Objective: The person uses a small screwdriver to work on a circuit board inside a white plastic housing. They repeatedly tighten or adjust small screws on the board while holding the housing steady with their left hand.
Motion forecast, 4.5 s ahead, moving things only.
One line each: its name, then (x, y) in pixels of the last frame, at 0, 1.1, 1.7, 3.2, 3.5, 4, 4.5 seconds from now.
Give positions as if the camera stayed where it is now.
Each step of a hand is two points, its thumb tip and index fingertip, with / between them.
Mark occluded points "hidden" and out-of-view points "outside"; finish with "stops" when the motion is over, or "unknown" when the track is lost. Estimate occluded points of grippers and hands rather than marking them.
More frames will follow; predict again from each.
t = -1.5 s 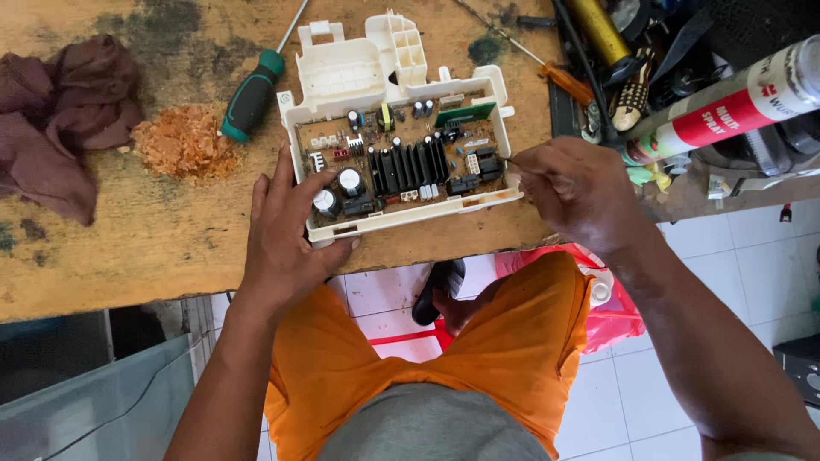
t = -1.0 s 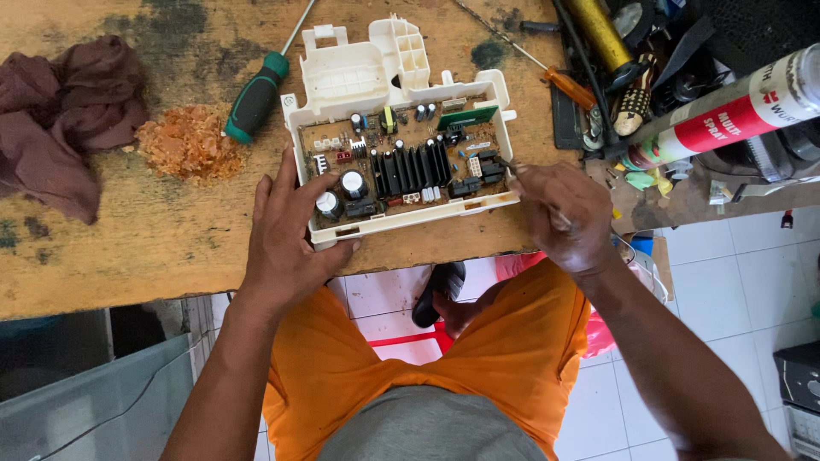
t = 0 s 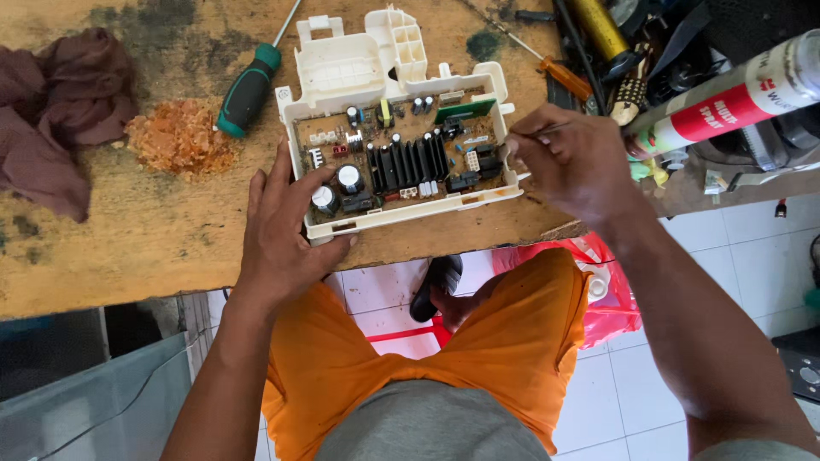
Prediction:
small thin metal screwdriver: (536, 134) (533, 180) (556, 134) (564, 140) (571, 137) (544, 141) (530, 132)
right hand: (506, 137)/(517, 160) (519, 187)/(509, 187) (534, 134)/(534, 140) (542, 132)/(542, 143) (543, 136)/(533, 156) (513, 145)/(512, 165) (515, 137)/(512, 149)

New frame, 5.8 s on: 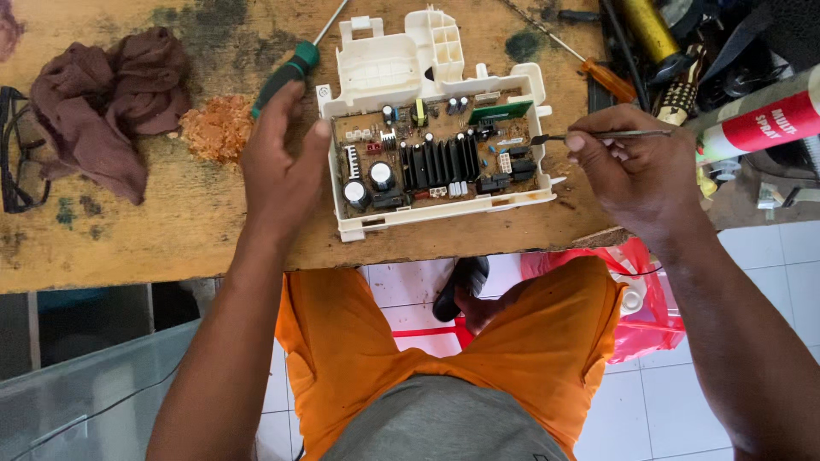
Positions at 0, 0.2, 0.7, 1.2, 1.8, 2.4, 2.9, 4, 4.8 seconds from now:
small thin metal screwdriver: (601, 136) (585, 141) (574, 144) (571, 154) (565, 151) (578, 143) (560, 160) (516, 149) (655, 110)
left hand: (323, 120)/(299, 82) (348, 119)/(326, 78) (329, 132)/(335, 89) (327, 138)/(333, 85) (326, 139)/(333, 88) (328, 140)/(335, 89) (328, 139)/(335, 87) (375, 134)/(389, 88) (380, 119)/(391, 77)
right hand: (573, 134)/(578, 137) (552, 140)/(562, 143) (549, 142)/(552, 150) (545, 145)/(544, 152) (545, 144)/(548, 144) (540, 135)/(542, 139) (539, 150)/(536, 149) (497, 146)/(485, 133) (608, 94)/(607, 108)

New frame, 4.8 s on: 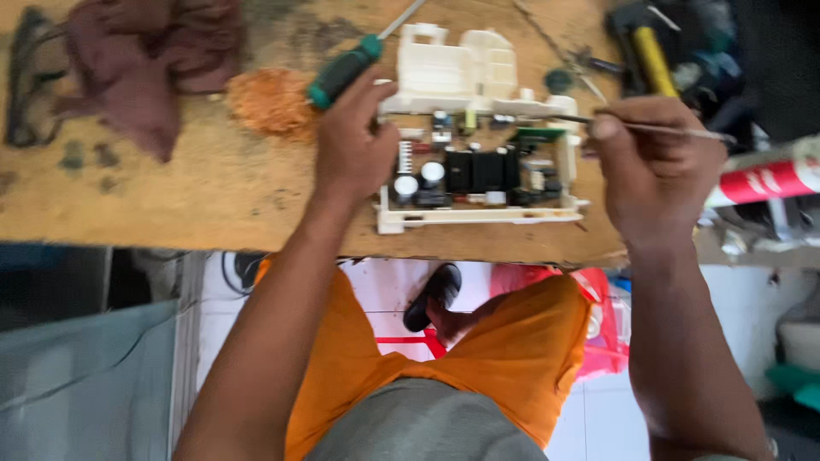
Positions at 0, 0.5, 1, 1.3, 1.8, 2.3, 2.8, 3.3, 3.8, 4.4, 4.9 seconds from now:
small thin metal screwdriver: (641, 128) (570, 157) (558, 161) (563, 159) (556, 159) (564, 139) (565, 143) (573, 141) (536, 164) (535, 172) (536, 175)
left hand: (383, 124)/(395, 86) (339, 129)/(340, 95) (335, 131)/(338, 96) (330, 142)/(340, 98) stops
right hand: (601, 112)/(599, 125) (555, 153)/(559, 147) (548, 157)/(552, 151) (546, 157)/(557, 148) (544, 155)/(554, 148) (544, 133)/(554, 130) (546, 135)/(550, 133) (558, 134)/(558, 132) (511, 156)/(514, 152) (513, 158)/(523, 182) (516, 175)/(512, 168)

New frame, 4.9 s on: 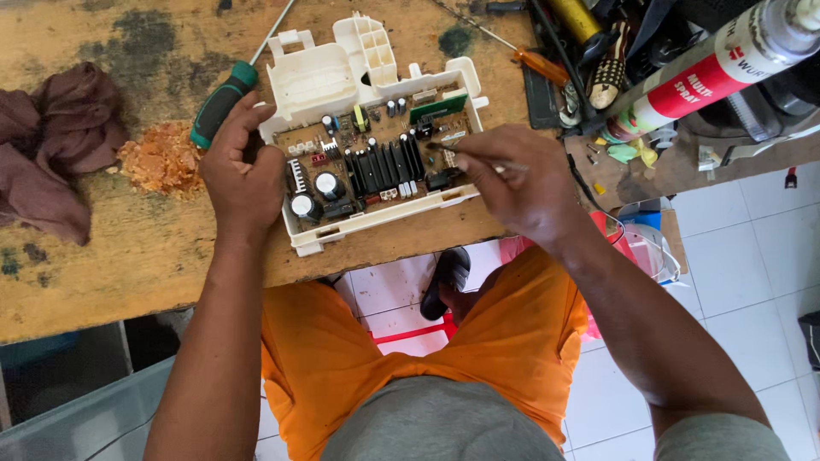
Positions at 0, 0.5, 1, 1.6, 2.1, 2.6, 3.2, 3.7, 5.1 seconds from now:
small thin metal screwdriver: (477, 156) (490, 155) (496, 153) (522, 130) (492, 123) (488, 117) (493, 102) (471, 103) (516, 88)
left hand: (266, 158)/(269, 111) (266, 156)/(268, 111) (263, 152)/(257, 106) (278, 155)/(268, 151) (272, 157)/(275, 158) (273, 156)/(274, 153) (273, 156)/(273, 152) (274, 156)/(276, 160) (272, 156)/(277, 159)
right hand: (457, 160)/(449, 153) (473, 155)/(472, 152) (472, 153)/(468, 148) (498, 126)/(493, 125) (483, 125)/(479, 123) (480, 115)/(487, 117) (499, 89)/(486, 107) (464, 88)/(480, 101) (508, 79)/(498, 100)

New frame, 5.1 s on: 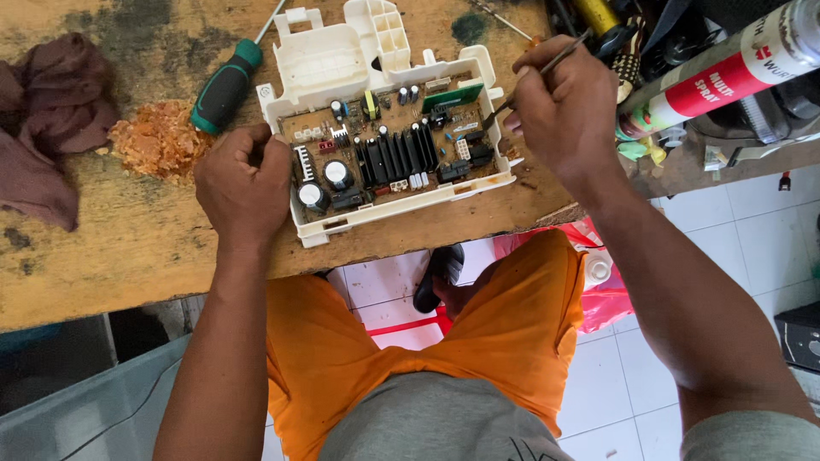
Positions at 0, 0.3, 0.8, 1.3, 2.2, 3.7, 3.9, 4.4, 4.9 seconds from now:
small thin metal screwdriver: (536, 78) (493, 87) (523, 76) (524, 54) (520, 38) (470, 40) (480, 41) (508, 55) (509, 74)
left hand: (275, 140)/(279, 144) (274, 139)/(279, 143) (274, 141)/(279, 147) (278, 141)/(283, 142) (277, 139)/(280, 159) (272, 135)/(271, 170) stops
right hand: (528, 68)/(515, 90) (486, 86)/(485, 86) (508, 65)/(501, 83) (515, 50)/(498, 67) (517, 35)/(502, 74) (471, 23)/(460, 26) (481, 13)/(479, 39) (503, 53)/(506, 57) (510, 69)/(494, 95)

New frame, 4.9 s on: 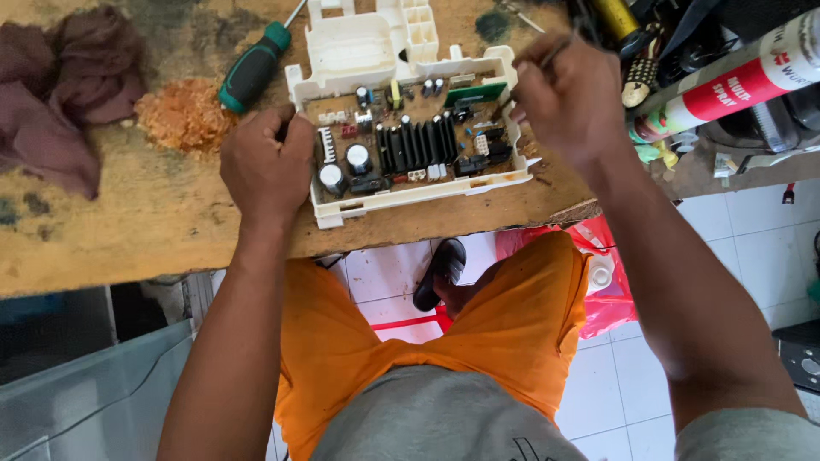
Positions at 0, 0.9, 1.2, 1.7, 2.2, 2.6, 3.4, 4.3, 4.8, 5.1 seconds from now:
small thin metal screwdriver: (533, 74) (535, 96) (537, 96) (519, 103) (499, 100) (510, 99) (497, 46) (495, 70) (494, 46) (503, 58)
left hand: (302, 116)/(295, 154) (298, 123)/(291, 159) (298, 120)/(296, 154) (297, 122)/(301, 147) (296, 122)/(300, 140) (295, 124)/(297, 120) (295, 124)/(289, 159) (292, 125)/(281, 155) stops
right hand: (535, 69)/(517, 94) (523, 98)/(537, 125) (523, 100)/(532, 122) (510, 106)/(505, 103) (493, 105)/(490, 105) (500, 110)/(495, 106) (477, 59)/(491, 85) (484, 86)/(480, 92) (480, 50)/(483, 59) (488, 72)/(487, 79)

